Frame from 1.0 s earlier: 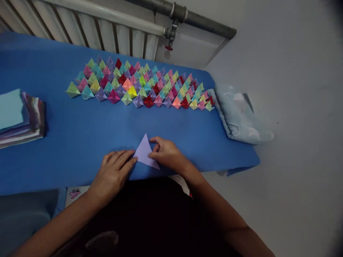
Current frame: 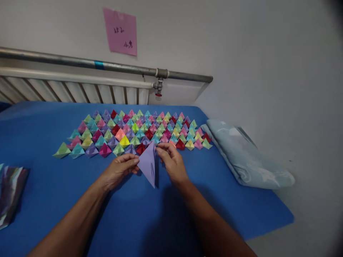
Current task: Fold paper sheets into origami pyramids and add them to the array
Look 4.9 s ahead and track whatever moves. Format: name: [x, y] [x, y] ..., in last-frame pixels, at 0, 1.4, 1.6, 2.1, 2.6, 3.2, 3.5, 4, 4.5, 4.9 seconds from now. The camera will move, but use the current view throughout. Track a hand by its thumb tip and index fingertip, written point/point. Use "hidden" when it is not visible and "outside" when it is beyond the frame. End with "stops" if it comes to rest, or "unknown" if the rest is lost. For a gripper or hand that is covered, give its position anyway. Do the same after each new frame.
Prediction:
folded lavender paper: [148, 163] [149, 169] [148, 169] [150, 175] [145, 173] [136, 182] [136, 177] [136, 177] [135, 172] [138, 164]
left hand: [141, 160]/[140, 160] [143, 165]/[141, 166] [142, 165]/[140, 166] [144, 168]/[142, 170] [140, 158]/[141, 167] [141, 164]/[135, 169] [138, 160]/[133, 167] [138, 161]/[132, 168] [134, 157]/[129, 163] [140, 162]/[138, 163]
right hand: [157, 148]/[157, 146] [153, 156]/[156, 148] [154, 155]/[155, 148] [150, 171]/[148, 158] [149, 166]/[142, 164] [142, 178]/[133, 173] [150, 161]/[144, 160] [135, 176]/[143, 179] [134, 177]/[139, 169] [137, 172]/[140, 164]

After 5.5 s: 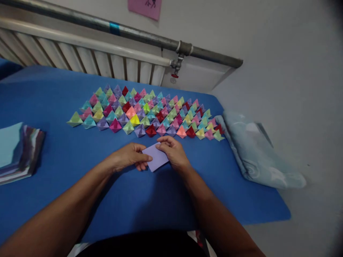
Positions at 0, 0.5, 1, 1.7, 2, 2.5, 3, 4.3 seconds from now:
folded lavender paper: [155, 156] [155, 157] [155, 163] stops
left hand: [155, 159]/[149, 160] [155, 154]/[146, 158] [150, 158]/[154, 159] [149, 168]/[152, 161] [152, 168]/[152, 161] [152, 162]/[152, 161] [149, 159]/[146, 160] [148, 164]/[155, 164]
right hand: [157, 144]/[159, 141] [155, 149]/[155, 143] [153, 157]/[151, 146] [166, 169]/[160, 164] [165, 168]/[161, 164] [164, 163]/[161, 164] [164, 160]/[164, 163] [167, 160]/[164, 158]

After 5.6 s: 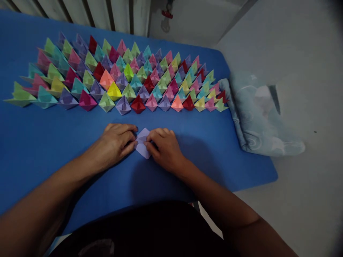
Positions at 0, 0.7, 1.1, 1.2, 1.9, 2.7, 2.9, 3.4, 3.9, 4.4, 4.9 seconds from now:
folded lavender paper: [144, 143] [144, 143] [144, 144] [143, 144] [145, 144] [145, 146] [151, 130] [155, 130] [153, 134] [148, 142] [143, 152]
left hand: [137, 141]/[135, 142] [137, 138]/[132, 141] [136, 137]/[141, 138] [136, 138]/[142, 138] [127, 159]/[139, 146] [136, 136]/[142, 136] [149, 135]/[145, 134] [160, 139]/[150, 134] [155, 137]/[150, 132] [141, 140]/[141, 141] [135, 161]/[138, 156]
right hand: [144, 141]/[145, 143] [146, 142]/[138, 138] [145, 143]/[141, 134] [146, 143]/[141, 133] [150, 140]/[142, 130] [165, 127]/[157, 121] [166, 121]/[160, 119] [155, 131]/[154, 134] [154, 135]/[152, 134] [150, 141]/[147, 140] [150, 156]/[145, 150]

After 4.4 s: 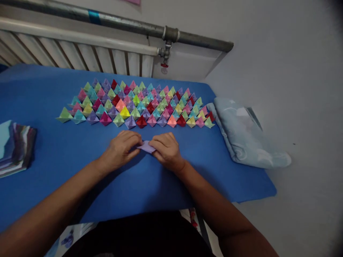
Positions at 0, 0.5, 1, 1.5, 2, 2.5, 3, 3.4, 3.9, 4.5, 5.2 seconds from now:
folded lavender paper: [147, 147] [143, 157] [144, 151] [142, 151] [144, 151] [144, 150] [145, 151] [143, 151] [145, 152] [146, 151] [138, 131]
left hand: [141, 145]/[142, 146] [136, 163]/[139, 160] [138, 154]/[135, 156] [139, 151]/[132, 155] [139, 152]/[138, 151] [138, 158]/[145, 154] [137, 156]/[143, 150] [131, 155]/[142, 150] [141, 157]/[144, 152] [141, 154]/[144, 150] [136, 133]/[137, 134]
right hand: [149, 147]/[146, 146] [149, 161]/[145, 156] [150, 152]/[150, 154] [150, 151]/[152, 154] [150, 150]/[150, 152] [147, 161]/[142, 154] [145, 163]/[141, 156] [145, 163]/[142, 155] [155, 149]/[150, 146] [153, 151]/[150, 148] [154, 138]/[152, 132]

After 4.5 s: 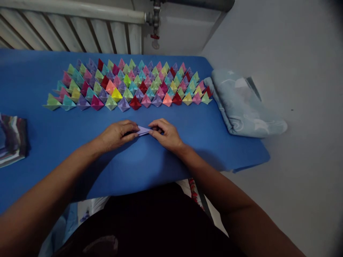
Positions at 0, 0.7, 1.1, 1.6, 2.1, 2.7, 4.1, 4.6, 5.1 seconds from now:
folded lavender paper: [143, 131] [131, 111] [130, 114] [128, 113] [131, 113] [133, 115] [130, 118] [130, 123] [132, 126]
left hand: [138, 134]/[141, 131] [130, 112]/[132, 114] [136, 111]/[134, 113] [129, 116]/[130, 116] [129, 116]/[130, 109] [128, 117]/[129, 111] [130, 113]/[129, 113] [133, 117]/[131, 124] [135, 121]/[132, 128]
right hand: [150, 131]/[147, 128] [149, 117]/[147, 111] [137, 114]/[136, 112] [130, 116]/[128, 112] [136, 117]/[132, 113] [143, 115]/[132, 110] [132, 113]/[135, 120] [132, 117]/[133, 119] [136, 116]/[136, 122]

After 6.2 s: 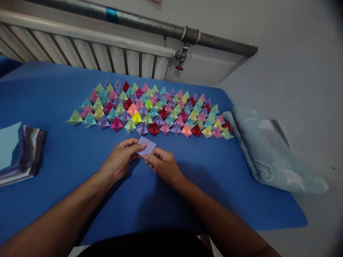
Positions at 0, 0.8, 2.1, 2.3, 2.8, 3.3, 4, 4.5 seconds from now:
folded lavender paper: [146, 146] [144, 155] [149, 164] stops
left hand: [149, 143]/[144, 145] [146, 144]/[142, 146] [146, 162]/[149, 164] [145, 169]/[150, 164] [146, 168]/[146, 164] [144, 161]/[143, 163] [144, 159]/[139, 163] [139, 166]/[148, 160]
right hand: [145, 156]/[148, 161] [151, 150]/[151, 149] [158, 164]/[149, 163] [159, 167]/[149, 164] [157, 166]/[151, 163] [156, 160]/[154, 163] [154, 158]/[156, 160] [156, 158]/[158, 159]

